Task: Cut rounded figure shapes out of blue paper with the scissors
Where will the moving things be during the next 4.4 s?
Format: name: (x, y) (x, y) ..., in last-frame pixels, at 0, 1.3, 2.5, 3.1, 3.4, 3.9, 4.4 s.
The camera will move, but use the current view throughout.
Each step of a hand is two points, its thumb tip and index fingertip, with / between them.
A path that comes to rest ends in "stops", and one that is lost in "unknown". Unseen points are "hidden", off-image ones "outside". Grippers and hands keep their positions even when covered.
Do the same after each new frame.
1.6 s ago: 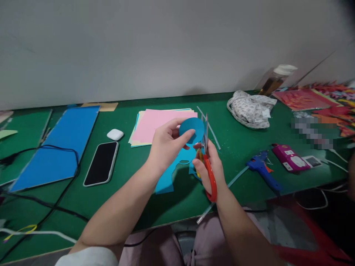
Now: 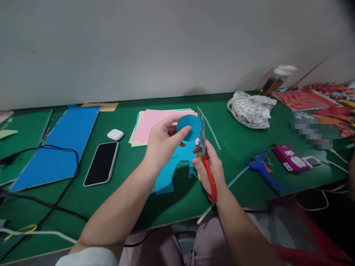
blue paper circle: (189, 128) (184, 124) (179, 122) (187, 132) (193, 146) (200, 146) (198, 146)
scissors with red and yellow handles: (204, 157) (202, 158) (201, 159) (206, 153) (211, 153) (217, 152) (216, 152)
left hand: (192, 128)/(190, 120) (186, 122)/(182, 114) (180, 119)/(176, 110) (188, 129)/(186, 120) (196, 144)/(195, 138) (198, 151)/(201, 132) (195, 141)/(198, 133)
right hand: (192, 156)/(197, 138) (191, 157)/(193, 141) (188, 159)/(191, 143) (199, 153)/(205, 130) (203, 149)/(211, 130) (206, 148)/(218, 132) (206, 147)/(216, 132)

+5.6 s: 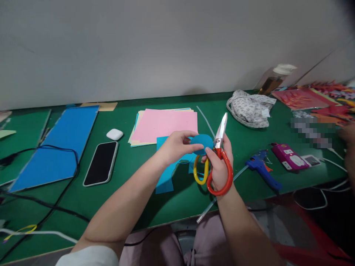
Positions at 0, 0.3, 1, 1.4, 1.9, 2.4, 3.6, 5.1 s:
blue paper circle: (201, 144) (196, 138) (187, 131) (186, 131) (188, 132) (190, 133) (189, 133) (186, 132)
scissors with red and yellow handles: (217, 152) (215, 151) (203, 157) stops
left hand: (205, 146)/(202, 140) (202, 139)/(198, 141) (195, 131)/(189, 134) (193, 130)/(188, 134) (195, 129)/(191, 134) (197, 132)/(191, 136) (197, 132)/(189, 137) (194, 130)/(186, 136)
right hand: (206, 147)/(217, 132) (205, 147)/(216, 131) (187, 165)/(198, 135) (188, 165)/(197, 136) (189, 165)/(197, 136) (190, 162)/(198, 135) stops

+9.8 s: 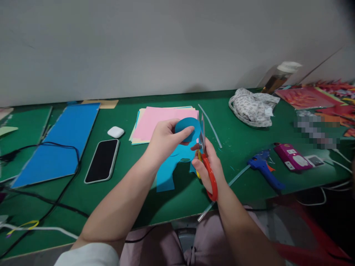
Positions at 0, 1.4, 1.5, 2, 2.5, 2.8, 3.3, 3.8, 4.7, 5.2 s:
blue paper circle: (188, 130) (187, 129) (187, 129) (186, 128) (185, 127) (185, 126) (184, 126) (183, 125) stops
left hand: (197, 128)/(190, 133) (196, 127)/(190, 132) (196, 126)/(190, 131) (195, 126)/(190, 131) (193, 125)/(188, 130) (193, 124)/(188, 128) (193, 123)/(189, 126) (192, 121)/(188, 124) stops

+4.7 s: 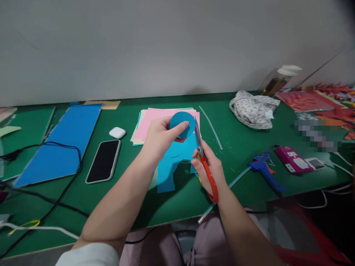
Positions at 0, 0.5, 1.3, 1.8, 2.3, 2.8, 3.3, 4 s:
blue paper circle: (183, 125) (183, 125) (181, 123) (179, 122) (177, 120) (180, 121) (186, 127) (187, 129)
left hand: (191, 122)/(187, 125) (191, 122)/(187, 125) (189, 120)/(184, 124) (188, 118)/(183, 123) (184, 115)/(180, 121) (187, 119)/(182, 121) (193, 127)/(187, 131) (193, 128)/(187, 133)
right hand: (191, 158)/(193, 139) (192, 158)/(194, 140) (190, 159)/(193, 139) (189, 159)/(193, 140) (189, 160)/(193, 141) (192, 165)/(194, 139) (197, 166)/(197, 137) (196, 165)/(196, 137)

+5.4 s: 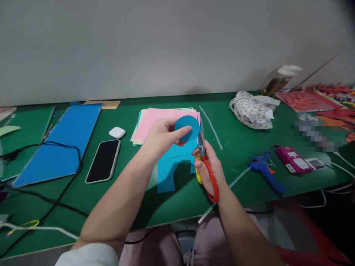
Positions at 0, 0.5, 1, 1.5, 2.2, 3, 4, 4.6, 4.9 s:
blue paper circle: (187, 129) (186, 127) (185, 127) (184, 125) (182, 124) (181, 122) (191, 130) stops
left hand: (195, 128)/(188, 132) (194, 126)/(187, 131) (192, 124)/(188, 128) (190, 123)/(185, 128) (188, 120)/(183, 126) (186, 116)/(180, 124) (197, 127)/(189, 133) (196, 126)/(191, 132) (195, 126)/(192, 130)

